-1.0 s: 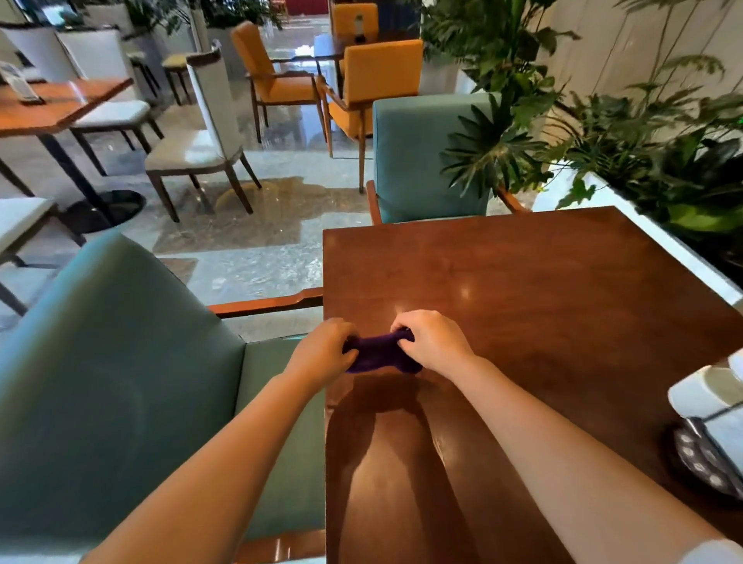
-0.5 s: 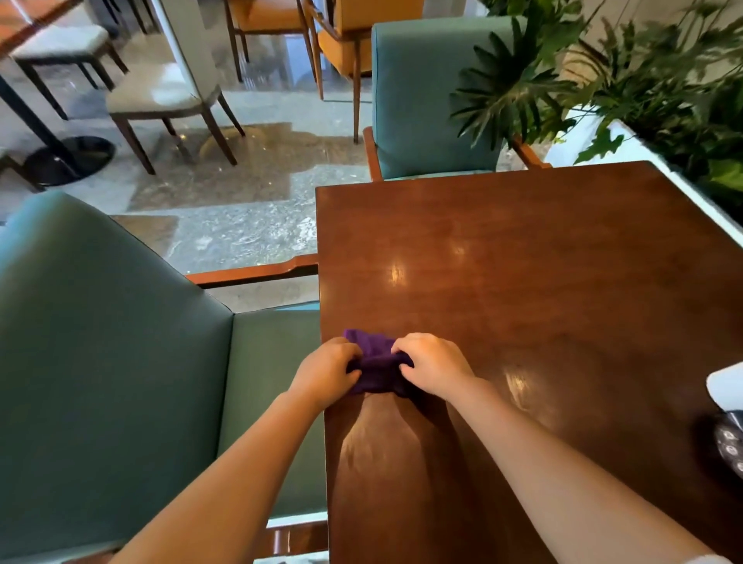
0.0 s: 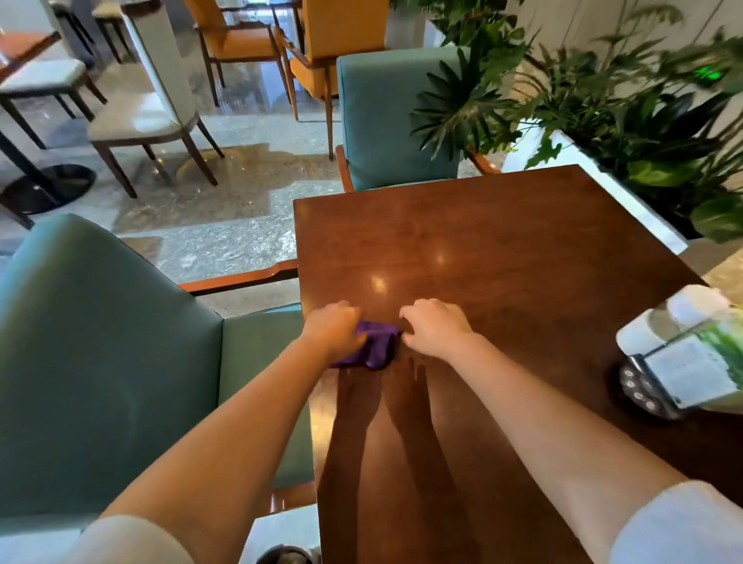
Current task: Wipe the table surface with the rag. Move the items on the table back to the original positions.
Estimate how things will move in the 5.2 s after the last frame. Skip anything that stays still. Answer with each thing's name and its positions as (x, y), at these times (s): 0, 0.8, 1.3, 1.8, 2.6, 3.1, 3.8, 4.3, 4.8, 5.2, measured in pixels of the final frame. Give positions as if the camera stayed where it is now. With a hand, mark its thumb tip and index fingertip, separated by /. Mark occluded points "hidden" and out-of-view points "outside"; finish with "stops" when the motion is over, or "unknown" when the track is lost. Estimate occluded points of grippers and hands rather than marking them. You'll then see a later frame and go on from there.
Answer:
purple rag: (371, 347) (350, 343) stops
acrylic menu stand with black base: (683, 372) (683, 372) (672, 364) (632, 345) (534, 290) (531, 288) (543, 281) stops
white lidded glass bottle: (668, 320) (668, 320) (668, 320) (668, 320) (668, 320) (668, 320) (668, 320) (634, 328) (521, 313) (467, 296)
left hand: (369, 330)/(359, 318) (542, 385)/(533, 345) (512, 417)/(494, 373) (509, 418)/(491, 374) (509, 417)/(493, 372) (509, 420)/(493, 374) (508, 421)/(491, 378) (509, 419)/(491, 375) stops
right hand: (402, 330)/(404, 314) (700, 378)/(713, 342) (736, 370)/(732, 325) (683, 315)/(661, 300) (566, 258)/(557, 256) (560, 260)/(548, 239) (658, 316)/(683, 276) (642, 337)/(632, 305) (530, 324)/(514, 292) (475, 295)/(454, 270)

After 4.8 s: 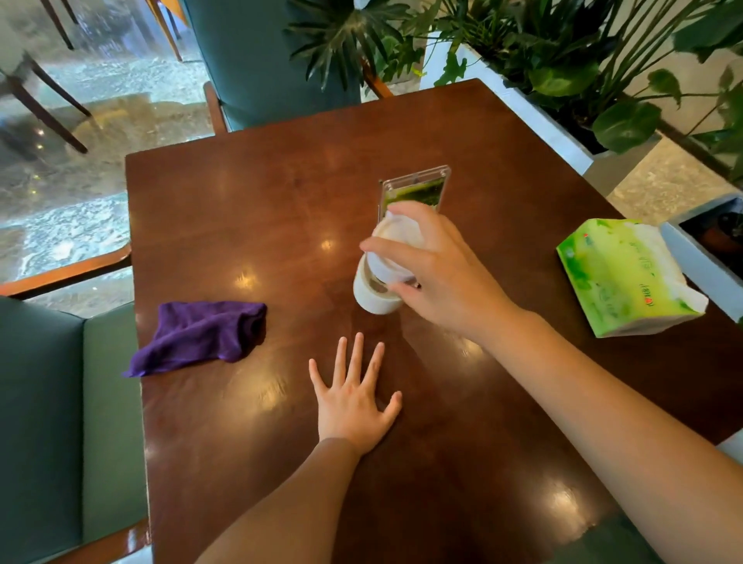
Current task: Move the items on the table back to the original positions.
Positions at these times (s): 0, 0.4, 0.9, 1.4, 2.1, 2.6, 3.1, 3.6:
white lidded glass bottle: (387, 267) (329, 253) (330, 259) (340, 254) stops
green tissue pack: (627, 277) (627, 277) (627, 277) (627, 277) (621, 274) (548, 269) (511, 238) (495, 229)
left hand: (397, 387)/(377, 338) (397, 387)/(376, 338) (397, 388)/(377, 339) (416, 386)/(393, 343) stops
right hand: (391, 281)/(362, 244) (333, 252)/(300, 223) (333, 252)/(309, 218) (445, 269)/(437, 243) (608, 314)/(617, 254) (556, 290)/(545, 238) (543, 256)/(495, 227) (502, 261)/(470, 216)

